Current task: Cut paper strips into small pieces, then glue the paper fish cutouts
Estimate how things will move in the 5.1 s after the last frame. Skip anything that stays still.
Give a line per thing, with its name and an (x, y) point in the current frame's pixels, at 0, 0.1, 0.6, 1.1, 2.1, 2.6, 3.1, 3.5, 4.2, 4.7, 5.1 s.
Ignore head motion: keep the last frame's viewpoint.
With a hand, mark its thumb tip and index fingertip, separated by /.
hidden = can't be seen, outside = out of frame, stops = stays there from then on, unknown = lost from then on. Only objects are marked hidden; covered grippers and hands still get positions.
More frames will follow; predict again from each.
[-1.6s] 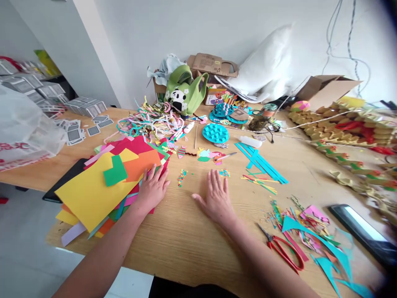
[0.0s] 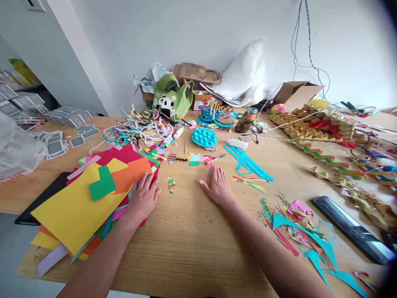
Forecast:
bunch of thin yellow, green and orange paper strips: (249, 182) (249, 182) (249, 182) (249, 182) (249, 182) (249, 182) (249, 182) (249, 182) (244, 179) (238, 174) (232, 165)
right hand: (199, 180)/(214, 167) (194, 182)/(211, 167) (161, 183)/(179, 166) (184, 203)/(200, 181) (166, 189)/(181, 169) (213, 170)/(210, 160) (228, 156)/(226, 156) (255, 179)/(253, 178) (248, 183)/(242, 171) (249, 180)/(244, 180) (228, 169)/(229, 165)

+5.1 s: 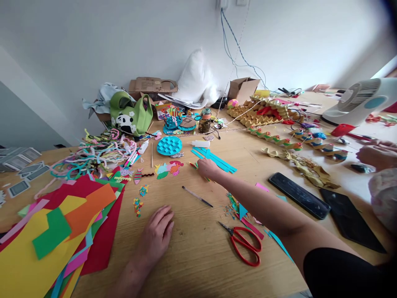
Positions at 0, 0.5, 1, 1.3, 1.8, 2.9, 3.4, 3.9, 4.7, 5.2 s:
red-handled scissors: (242, 241) (242, 241) (242, 241) (242, 241) (238, 242) (213, 250) stops
clear pen with black tip: (198, 197) (198, 197) (198, 197) (198, 197) (198, 197) (181, 195) stops
bunch of long blue paper strips: (215, 160) (200, 153) (205, 156) (209, 159) stops
left hand: (170, 223)/(175, 214) (170, 222)/(175, 214) (171, 222)/(175, 215) (169, 221)/(173, 214) (171, 222)/(176, 216) (164, 220)/(169, 213) stops
right hand: (195, 172)/(196, 167) (201, 162)/(202, 159) (207, 164)/(210, 155) (211, 166)/(214, 157) (240, 240)/(242, 240) (189, 212)/(198, 188) (202, 207)/(213, 188) (208, 193)/(218, 187) (238, 199)/(223, 189) (223, 179)/(212, 177)

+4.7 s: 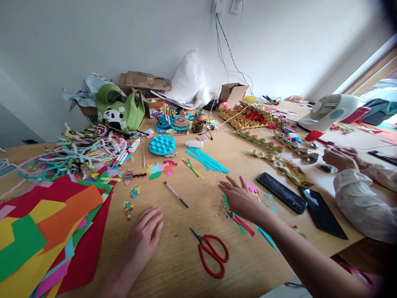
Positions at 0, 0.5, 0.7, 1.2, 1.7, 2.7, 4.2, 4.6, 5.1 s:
red-handled scissors: (210, 250) (210, 250) (210, 250) (210, 250) (210, 250) (210, 250) (208, 251) (187, 259) (184, 262)
bunch of thin yellow, green and orange paper strips: (193, 168) (193, 168) (193, 168) (193, 168) (201, 176) (199, 173) (192, 166) stops
right hand: (232, 198)/(217, 188) (217, 179)/(206, 177) (214, 173)/(202, 169) (200, 167)/(189, 162) (216, 175)/(201, 169) (201, 176)/(204, 176) (211, 256)/(217, 249) (191, 262)/(194, 260) (210, 239)/(217, 206)

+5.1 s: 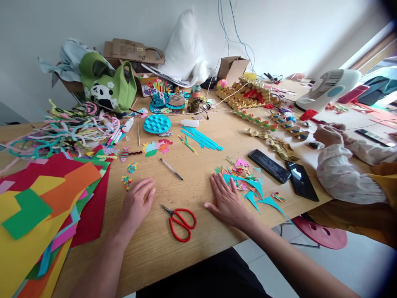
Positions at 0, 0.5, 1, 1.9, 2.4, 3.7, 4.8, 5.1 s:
red-handled scissors: (179, 221) (179, 221) (179, 221) (193, 179) (192, 175) stops
left hand: (152, 189)/(155, 182) (151, 188)/(154, 182) (151, 188)/(155, 182) (143, 185)/(146, 177) (115, 179)/(107, 166) (107, 179)/(98, 167) (121, 181)/(115, 167) (123, 181)/(119, 169)
right hand: (202, 205)/(210, 179) (202, 186)/(213, 168) (207, 182)/(214, 165) (196, 183)/(197, 186) (142, 256)/(146, 212) (112, 261)/(115, 222) (183, 228)/(173, 218) (167, 218)/(169, 223)

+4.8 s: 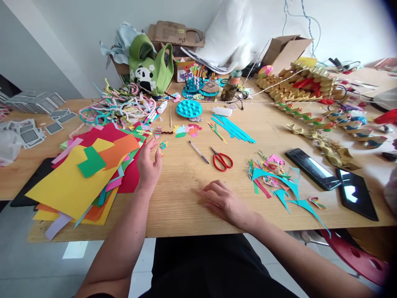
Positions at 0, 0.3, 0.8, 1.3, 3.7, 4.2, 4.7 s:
right hand: (207, 202)/(198, 192) (192, 190)/(193, 196) (193, 195)/(198, 189) (207, 180)/(210, 186) unknown

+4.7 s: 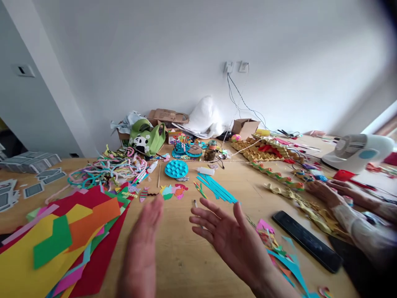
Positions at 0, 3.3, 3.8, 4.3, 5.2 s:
camouflage bottle with orange band: (210, 151) hidden (274, 279) (268, 264) (267, 281)

